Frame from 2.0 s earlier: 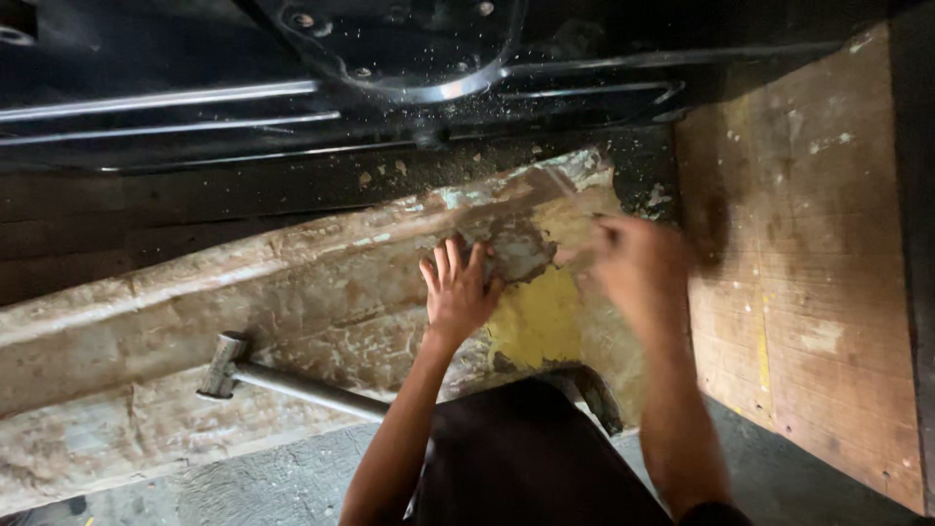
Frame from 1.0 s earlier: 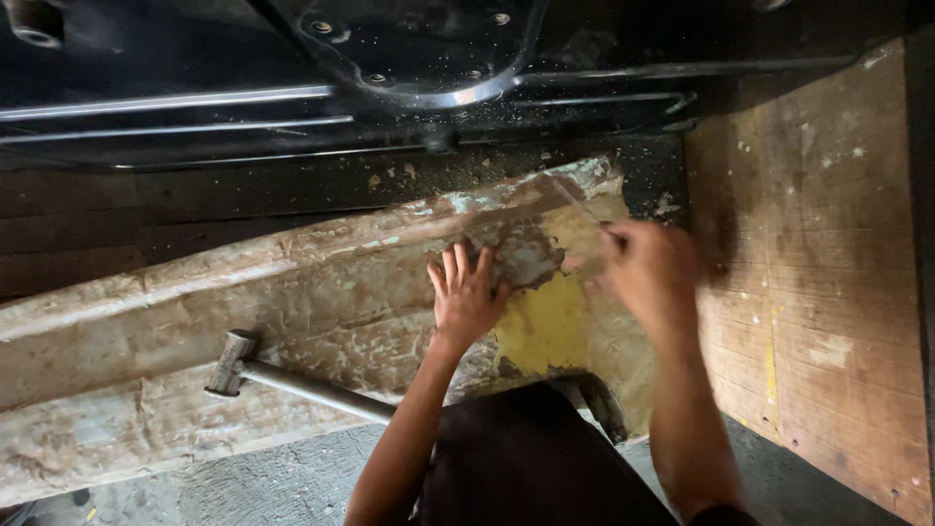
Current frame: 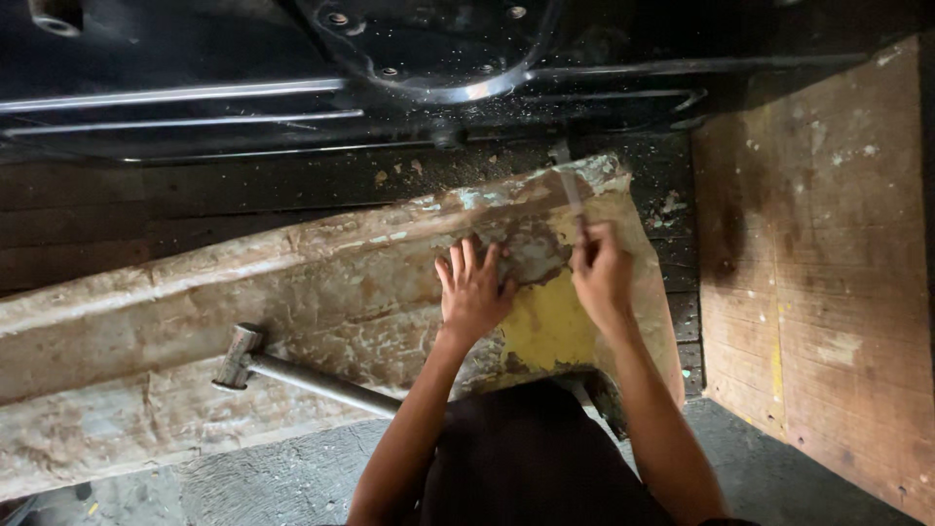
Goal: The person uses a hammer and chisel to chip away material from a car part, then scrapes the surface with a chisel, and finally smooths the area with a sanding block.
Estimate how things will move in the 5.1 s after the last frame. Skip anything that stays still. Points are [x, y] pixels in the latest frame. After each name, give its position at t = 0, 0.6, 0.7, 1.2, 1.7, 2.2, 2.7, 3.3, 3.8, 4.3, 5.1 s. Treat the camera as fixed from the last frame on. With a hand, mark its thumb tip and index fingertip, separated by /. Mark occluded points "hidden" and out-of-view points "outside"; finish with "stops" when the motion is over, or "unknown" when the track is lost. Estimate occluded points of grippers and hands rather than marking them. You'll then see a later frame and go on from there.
red-handled screwdriver used as a chisel: [580, 222] [611, 233] [612, 237] [633, 245] [629, 256] [639, 224] [646, 238] [635, 215] [632, 245] [652, 254] [620, 228]
left hand: [513, 281]/[494, 244] [512, 281]/[491, 247] [512, 281]/[492, 245] [507, 281]/[487, 245] [506, 274]/[488, 241] [506, 278]/[486, 241] [505, 276]/[483, 239] stops
right hand: [584, 242]/[590, 234] [616, 258]/[623, 249] [614, 268]/[621, 253] [644, 262]/[647, 257] [627, 291]/[637, 276] [644, 235]/[641, 222] [657, 258]/[656, 245] [636, 223]/[639, 232] [625, 262]/[631, 259] [659, 275]/[658, 268] [615, 246]/[624, 237]

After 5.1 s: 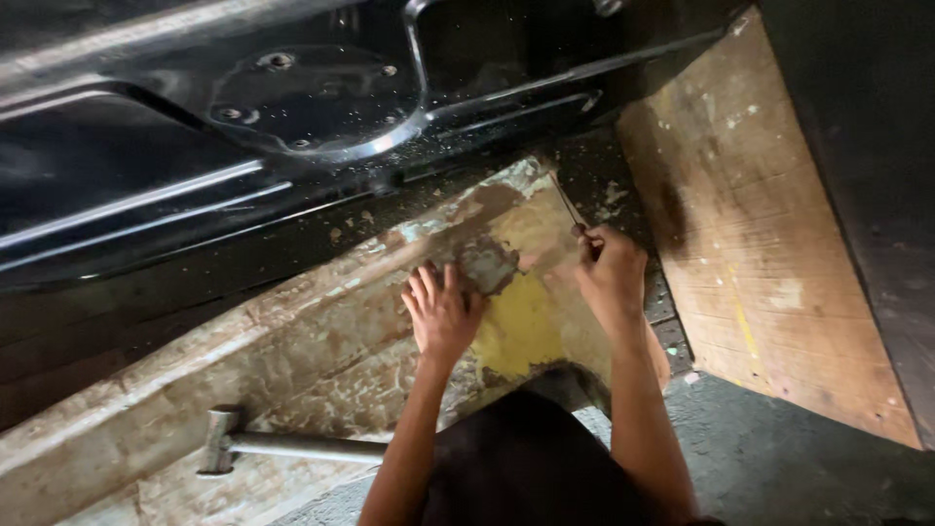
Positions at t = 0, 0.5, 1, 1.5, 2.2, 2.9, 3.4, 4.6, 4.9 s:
red-handled screwdriver used as a chisel: [579, 225] [599, 239] [596, 225] [598, 226] [578, 200] [499, 286] [532, 265] [590, 266] [597, 268]
left hand: [478, 294]/[449, 264] [475, 297]/[450, 269] [478, 296]/[451, 270] [477, 292]/[446, 262] [478, 300]/[450, 272] [451, 297]/[452, 271] [441, 348]/[437, 327] [597, 328]/[527, 296] [596, 341]/[533, 301]
right hand: [578, 243]/[584, 233] [602, 256]/[602, 245] [608, 238]/[608, 234] [604, 235]/[605, 230] [590, 215]/[592, 213] [520, 309]/[518, 297] [551, 292]/[554, 279] [599, 290]/[591, 272] [610, 296]/[602, 270]

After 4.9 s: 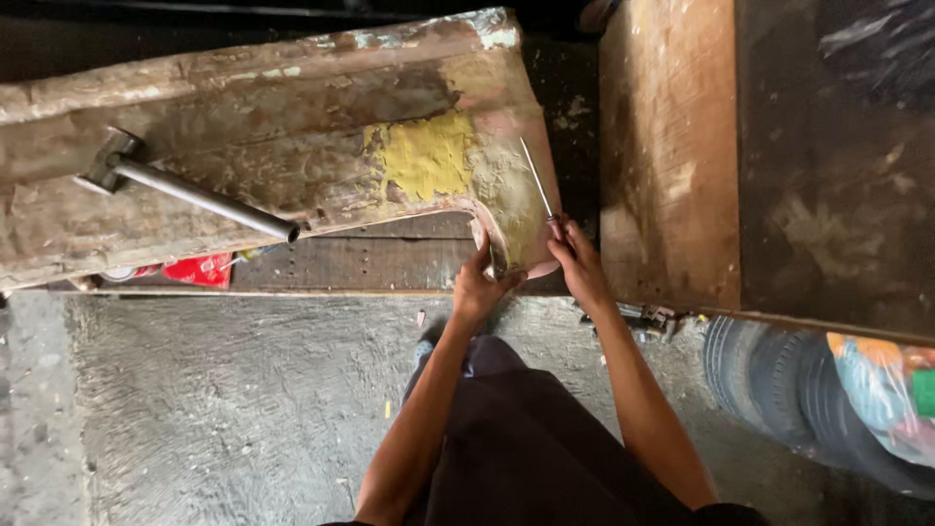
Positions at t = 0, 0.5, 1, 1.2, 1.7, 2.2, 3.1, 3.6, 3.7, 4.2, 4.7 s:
red-handled screwdriver used as a chisel: [548, 209] [561, 222] [476, 262] [422, 270] [350, 284] [250, 280] [273, 256] [441, 277] [443, 280] [453, 285] [480, 278]
steel hammer with metal handle: [180, 188] [180, 188] [180, 188] [180, 188] [180, 188] [200, 180] [342, 278] [443, 399] [446, 404] [437, 392] [418, 384]
left hand: [526, 278]/[481, 228] [502, 304]/[495, 258] [433, 296]/[435, 275] [399, 286]/[389, 259] [334, 287]/[331, 272] [252, 265]/[264, 258] [295, 256]/[300, 250] [448, 282]/[448, 274] [459, 284]/[460, 281] [451, 291]/[475, 289] [475, 282]/[493, 282]
right hand: [551, 237]/[553, 214] [558, 249]/[559, 234] [484, 290]/[483, 282] [450, 299]/[445, 283] [395, 259]/[390, 269] [356, 227]/[378, 193] [421, 270]/[430, 256] [480, 369]/[480, 362] [482, 376]/[483, 367] [480, 372]/[479, 362] [466, 370]/[472, 356]

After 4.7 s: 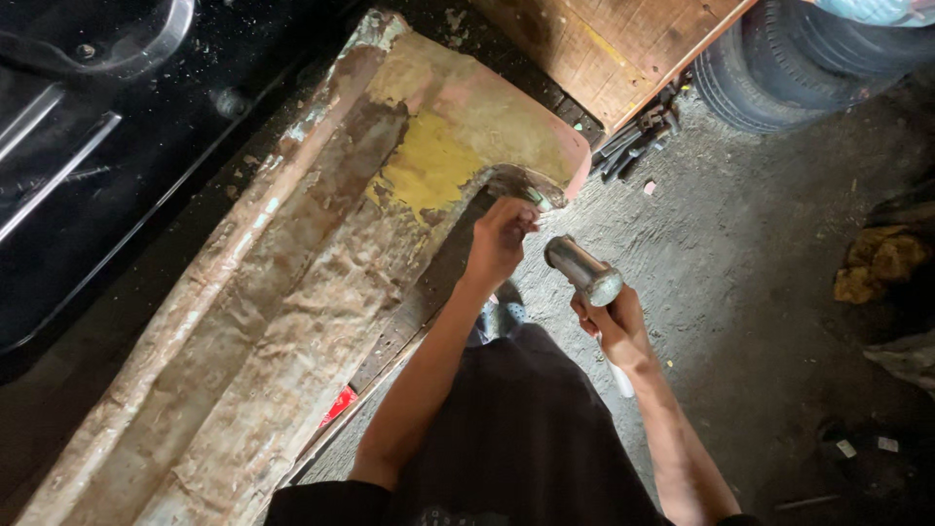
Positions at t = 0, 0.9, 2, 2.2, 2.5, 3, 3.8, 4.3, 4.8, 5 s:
red-handled screwdriver used as a chisel: [520, 224] [520, 249] [536, 246] [523, 243] [507, 265] [508, 260] [505, 250] [508, 255] [521, 248] [509, 248]
steel hammer with metal handle: [598, 307] [592, 336] [622, 396] [600, 318] [617, 337] [610, 342] [594, 324] [592, 335] [597, 406] [591, 308]
left hand: [519, 231]/[534, 216] [529, 251]/[532, 239] [541, 244]/[544, 236] [526, 247]/[532, 240] [510, 252]/[515, 251] [519, 252]/[523, 243] [514, 241]/[515, 236] [514, 250]/[526, 242] [532, 237]/[531, 235] [517, 243]/[519, 236]
right hand: [583, 292]/[574, 281] [570, 343]/[556, 308] [566, 384]/[581, 331] [575, 325]/[582, 302] [587, 335]/[592, 322] [577, 337]/[579, 313] [569, 314]/[580, 281] [564, 330]/[568, 309] [532, 394]/[557, 334] [563, 299]/[577, 280]

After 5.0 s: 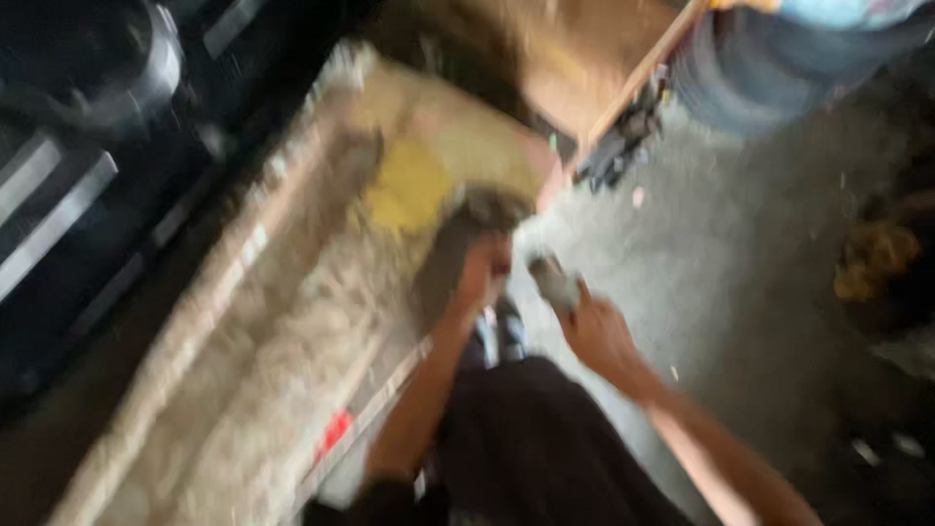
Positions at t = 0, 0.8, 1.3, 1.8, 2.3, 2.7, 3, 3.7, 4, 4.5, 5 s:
red-handled screwdriver used as a chisel: [500, 260] [503, 262] [498, 251] [484, 272] [501, 273] [495, 263] [494, 264] [516, 268] [517, 273] [510, 269] [503, 272]
steel hammer with metal handle: [574, 311] [576, 339] [544, 305] [571, 337] [575, 348] [571, 349] [572, 349] [574, 361] [580, 363] [577, 362] [570, 359]
left hand: [507, 255]/[509, 247] [513, 253]/[515, 246] [502, 249]/[509, 242] [498, 264]/[506, 255] [518, 263]/[519, 256] [504, 253]/[514, 244] [504, 260]/[512, 247] [518, 287]/[524, 275] [520, 274]/[523, 264] [520, 264]/[521, 258] [520, 264]/[517, 259]
right hand: [554, 306]/[567, 287] [552, 331]/[560, 326] [543, 324]/[546, 289] [547, 324]/[557, 323] [552, 344]/[559, 329] [545, 347]/[549, 322] [544, 345]/[546, 324] [546, 361]/[549, 325] [553, 359]/[552, 333] [551, 360]/[551, 331] [541, 359]/[540, 334]

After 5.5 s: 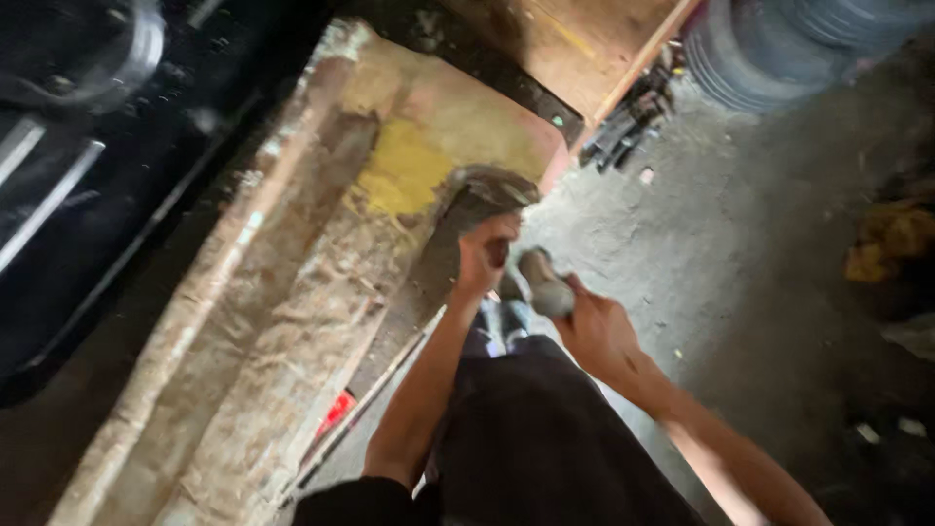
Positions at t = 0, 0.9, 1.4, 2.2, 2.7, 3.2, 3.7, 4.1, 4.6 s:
red-handled screwdriver used as a chisel: [498, 247] [495, 254] [492, 257] [517, 256] [500, 254] [434, 254] [394, 301] [356, 327] [336, 325]
steel hammer with metal handle: [568, 313] [560, 345] [572, 321] [574, 383] [585, 330] [584, 304] [539, 266] [455, 242] [407, 256]
left hand: [507, 246]/[515, 239] [518, 259]/[516, 242] [509, 255]/[512, 244] [530, 254]/[533, 251] [510, 246]/[514, 240] [444, 248]/[432, 239] [370, 308]/[364, 290] [332, 327]/[333, 323] [313, 326]/[318, 324]
right hand: [554, 322]/[560, 284] [533, 346]/[535, 314] [550, 309]/[563, 280] [547, 362]/[539, 330] [559, 319]/[571, 327] [555, 287]/[568, 291] [511, 263]/[515, 246] [435, 259]/[432, 232] [378, 285]/[365, 265]

